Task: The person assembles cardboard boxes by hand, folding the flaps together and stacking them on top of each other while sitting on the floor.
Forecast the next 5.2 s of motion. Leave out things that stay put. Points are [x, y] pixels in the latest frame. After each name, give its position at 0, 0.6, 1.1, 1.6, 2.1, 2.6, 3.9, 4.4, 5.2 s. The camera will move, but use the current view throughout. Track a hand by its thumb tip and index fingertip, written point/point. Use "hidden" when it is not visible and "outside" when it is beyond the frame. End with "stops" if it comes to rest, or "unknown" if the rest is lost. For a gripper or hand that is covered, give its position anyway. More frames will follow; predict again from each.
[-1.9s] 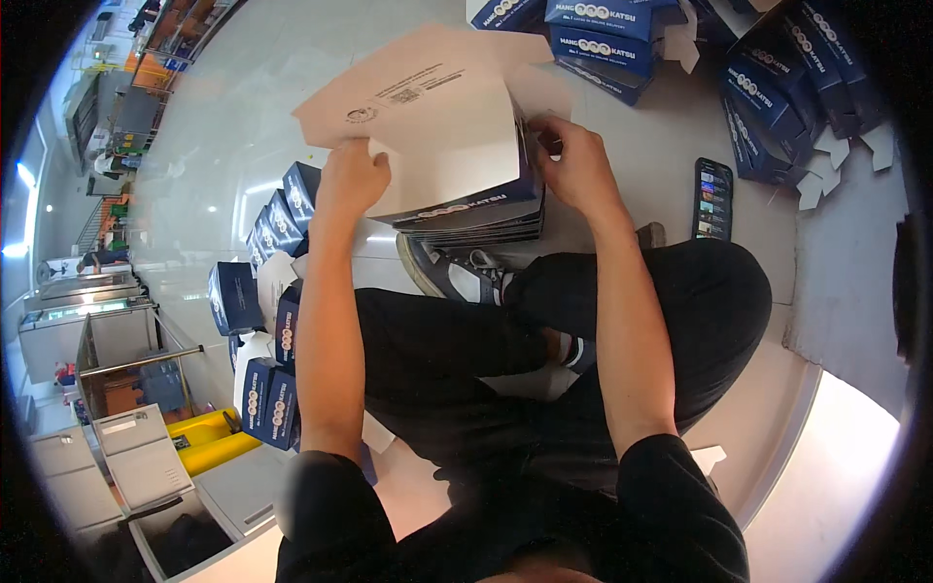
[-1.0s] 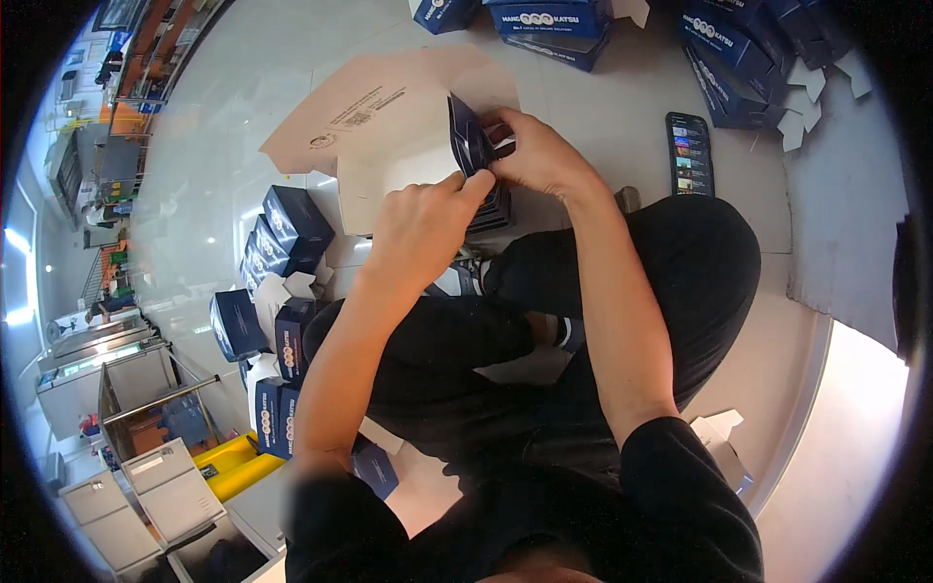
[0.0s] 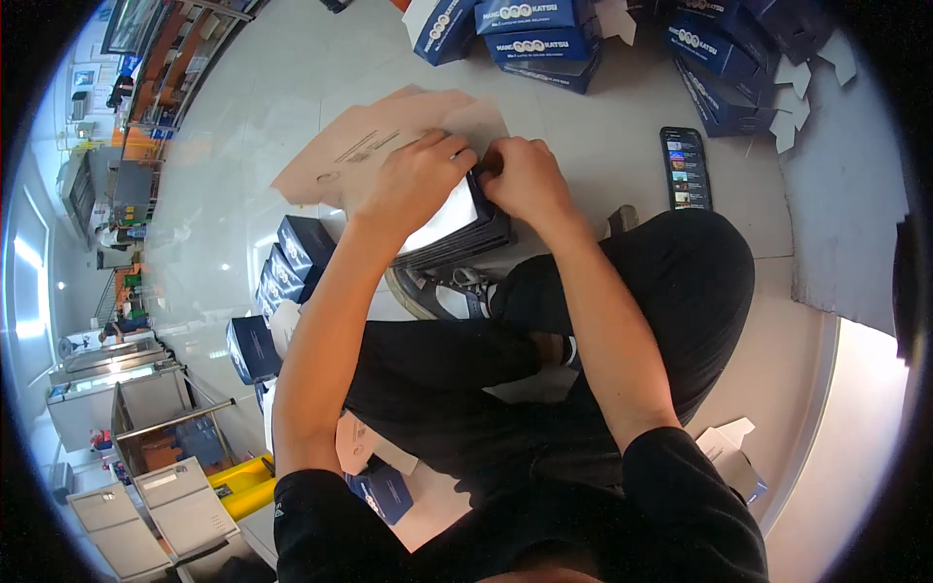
navy box with open lid: [413, 197] [410, 196] [415, 192] [425, 190] [435, 172] [425, 177] hidden hidden hidden
navy box with open lid: [309, 363] [309, 363] [309, 363] [309, 363] [301, 348] [207, 319] [398, 178] [386, 172] [390, 179]
stack of nested navy boxes: [459, 245] [458, 246] [442, 246] [454, 246] [455, 237] [454, 239] [480, 236] [470, 234] [472, 234]
left hand: [447, 169]/[467, 159] [454, 172]/[464, 170] [360, 212]/[347, 197] [366, 213]/[358, 197] [306, 357]/[297, 352] [218, 381]/[212, 369] [454, 224]/[462, 202] [444, 201]/[445, 181] [437, 214]/[447, 195]
right hand: [487, 177]/[493, 166] [483, 170]/[488, 169] [479, 167]/[492, 174] [492, 157]/[509, 161] [491, 150]/[515, 153] [489, 155]/[514, 162] [494, 164]/[500, 161] [486, 173]/[493, 167] [477, 180]/[487, 172]

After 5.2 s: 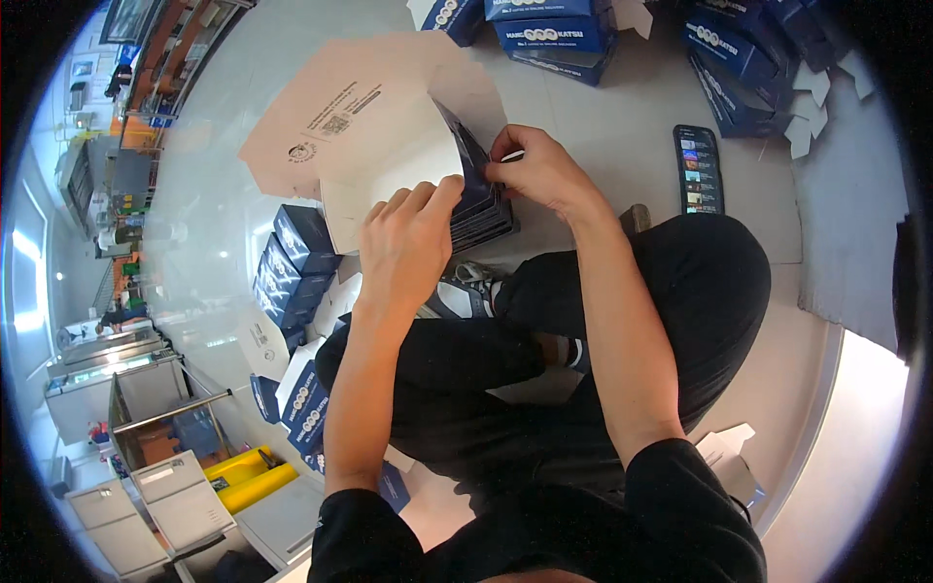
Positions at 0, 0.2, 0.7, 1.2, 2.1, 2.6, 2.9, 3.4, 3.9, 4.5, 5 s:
navy box with open lid: [394, 168] [400, 163] [415, 159] [423, 161] [398, 176] [422, 168] [425, 145] [421, 158] hidden hidden hidden
navy box with open lid: [287, 270] [287, 270] [287, 270] [287, 270] [287, 270] [287, 270] [296, 256] [197, 273] [340, 148] [386, 145] [387, 166]
stack of nested navy boxes: [478, 227] [482, 226] [462, 229] [464, 231] [443, 240] [466, 237] [462, 217] [466, 229] [479, 224] [446, 224] [465, 227]
navy box with orange top: [306, 239] [306, 239] [306, 239] [306, 239] [306, 239] [306, 239] [306, 239] [292, 289] [311, 302] stops
left hand: [443, 207]/[455, 187] [452, 206]/[458, 194] [443, 147]/[458, 133] [452, 164]/[464, 158] [355, 198]/[351, 203] [308, 222]/[308, 232] [309, 237]/[308, 246] [195, 328]/[196, 310] [373, 265]/[360, 251] [376, 228]/[376, 218] [379, 257]/[385, 228]
right hand: [486, 170]/[496, 163] [490, 180]/[496, 166] [484, 171]/[495, 153] [490, 156]/[494, 153] [488, 148]/[506, 158] [503, 135]/[524, 146] [503, 130]/[526, 145] [498, 129]/[519, 140] [504, 160]/[508, 143] [488, 144]/[503, 156] [491, 143]/[503, 155]

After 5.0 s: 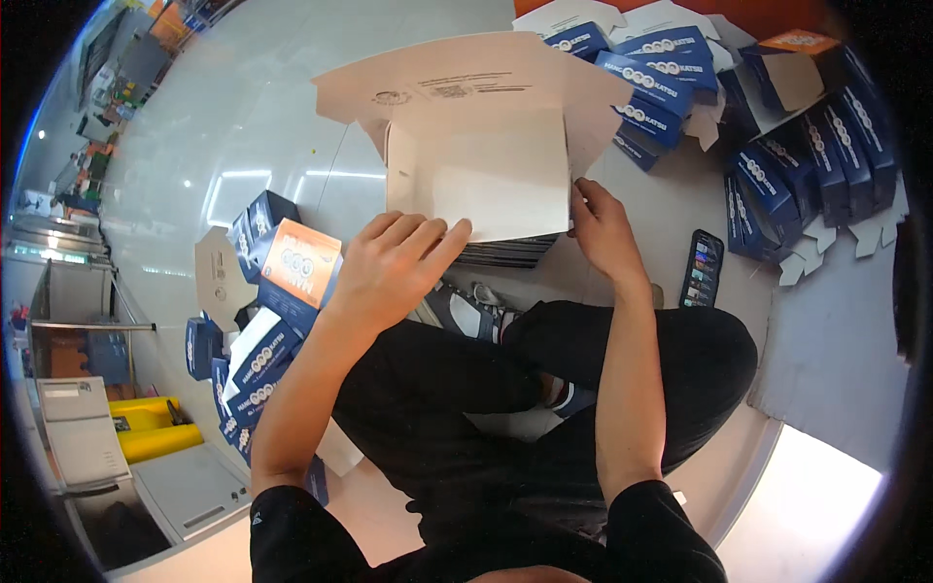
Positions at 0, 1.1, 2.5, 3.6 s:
navy box with open lid: [475, 163] [494, 155] [471, 159] [600, 100]
stack of nested navy boxes: [503, 251] [523, 245] [470, 240] [576, 187]
left hand: [435, 249]/[461, 223] [516, 220]/[551, 211] [384, 130]/[368, 153] [407, 466]/[403, 457]
right hand: [568, 186]/[567, 200] [551, 214]/[555, 197] [542, 174]/[551, 189] [722, 339]/[723, 328]

